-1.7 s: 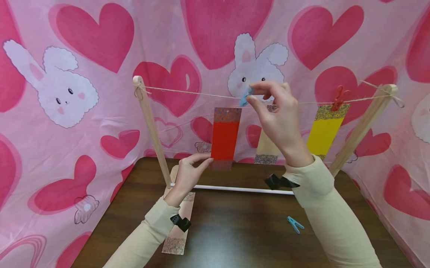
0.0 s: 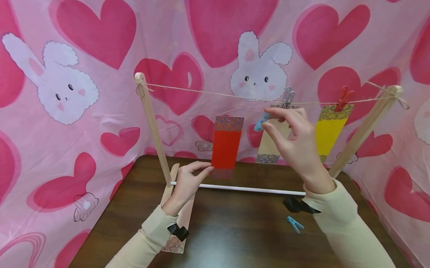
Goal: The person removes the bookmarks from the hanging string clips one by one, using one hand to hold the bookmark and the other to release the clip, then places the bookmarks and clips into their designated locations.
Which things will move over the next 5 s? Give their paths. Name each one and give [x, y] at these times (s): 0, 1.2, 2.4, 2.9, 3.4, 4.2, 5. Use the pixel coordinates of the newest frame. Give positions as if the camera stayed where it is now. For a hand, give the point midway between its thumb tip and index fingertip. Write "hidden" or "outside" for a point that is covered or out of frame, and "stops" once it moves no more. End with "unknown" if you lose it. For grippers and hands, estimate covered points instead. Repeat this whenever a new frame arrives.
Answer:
red bookmark: [226, 148] [227, 157] [225, 169] [224, 175] [223, 179] [219, 186] [217, 193]
light blue clothespin: [262, 122] [277, 140] [288, 160] [293, 168] [297, 176] [302, 183] [304, 191]
left hand: [213, 168] [213, 177] [212, 190] [211, 194] [209, 199] [207, 206] [205, 214]
right hand: [266, 118] [283, 142] [295, 162] [301, 169] [306, 178] [313, 186] [313, 195]

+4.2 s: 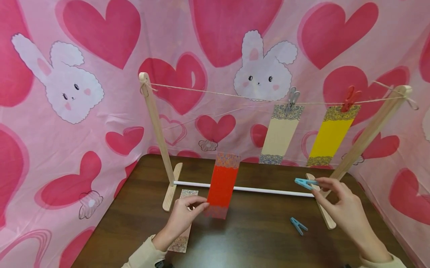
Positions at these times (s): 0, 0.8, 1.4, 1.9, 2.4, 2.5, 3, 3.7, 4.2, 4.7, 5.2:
red bookmark: [222, 186] [220, 192] [216, 199] [209, 205] [200, 213] [199, 214] [191, 217] [187, 219] stops
light blue clothespin: [306, 184] [308, 192] [307, 196] [307, 198] [307, 200] stops
left hand: [210, 206] [208, 214] [204, 220] [198, 224] [190, 231] [188, 232] [180, 234] [174, 235] [172, 236] stops
right hand: [317, 188] [317, 197] [316, 201] [316, 204] [317, 206] [317, 206] [317, 206] stops

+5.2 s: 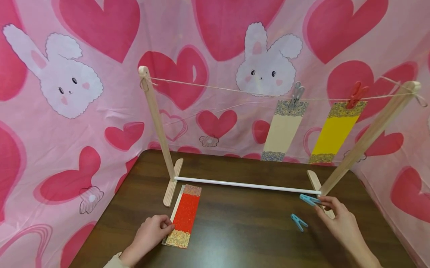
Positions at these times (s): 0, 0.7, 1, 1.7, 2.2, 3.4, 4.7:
light blue clothespin: [310, 200] [311, 201] [310, 204] [309, 212] [309, 213] [307, 216] [310, 218]
left hand: [171, 232] [168, 229] [167, 228] [173, 212] [179, 208] [184, 206] [203, 193]
right hand: [320, 206] [321, 207] [320, 209] [318, 215] [317, 219] [318, 216] [317, 194]

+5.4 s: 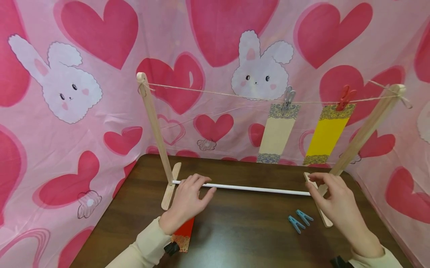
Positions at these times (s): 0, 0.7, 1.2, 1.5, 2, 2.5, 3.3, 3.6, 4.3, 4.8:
left hand: [214, 187] [228, 181] [234, 174] [239, 169] [247, 159] [254, 150] [262, 147] stops
right hand: [311, 184] [314, 173] [317, 166] [317, 162] [311, 156] [308, 141] [301, 108] [299, 96] [292, 89] [291, 90]

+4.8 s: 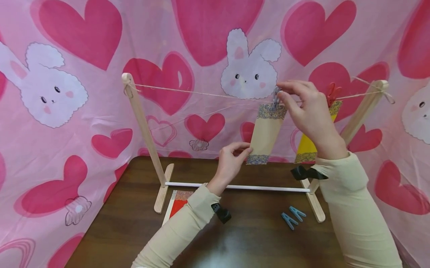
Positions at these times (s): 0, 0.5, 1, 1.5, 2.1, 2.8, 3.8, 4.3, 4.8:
cream bookmark with silver glitter ends: [265, 135] [265, 136] [264, 135] [265, 137] [265, 138] [262, 141] [259, 148] [254, 151] [251, 155]
gray clothespin: [275, 98] [276, 99] [276, 98] [275, 97] [278, 92] [285, 96] [288, 112] [285, 120] [285, 126]
left hand: [253, 148] [253, 149] [253, 149] [253, 150] [253, 151] [250, 154] [247, 161] [243, 165] [239, 168]
right hand: [279, 89] [280, 92] [282, 91] [281, 89] [285, 85] [294, 91] [294, 106] [290, 116] [292, 125]

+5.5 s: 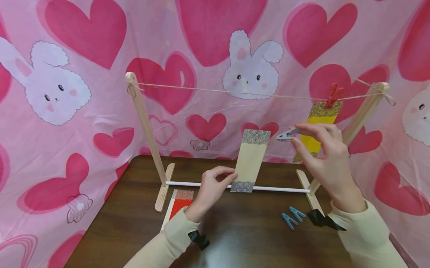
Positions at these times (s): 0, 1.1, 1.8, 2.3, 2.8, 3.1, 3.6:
cream bookmark with silver glitter ends: [249, 162] [243, 170] [236, 177] [233, 184] [227, 187] [223, 191] [218, 194]
gray clothespin: [288, 136] [290, 146] [289, 154] [289, 160] [286, 166] [287, 168] [287, 173]
left hand: [238, 174] [231, 183] [225, 191] [222, 197] [216, 202] [212, 206] [208, 208]
right hand: [297, 135] [300, 148] [300, 158] [298, 162] [296, 169] [297, 172] [296, 175]

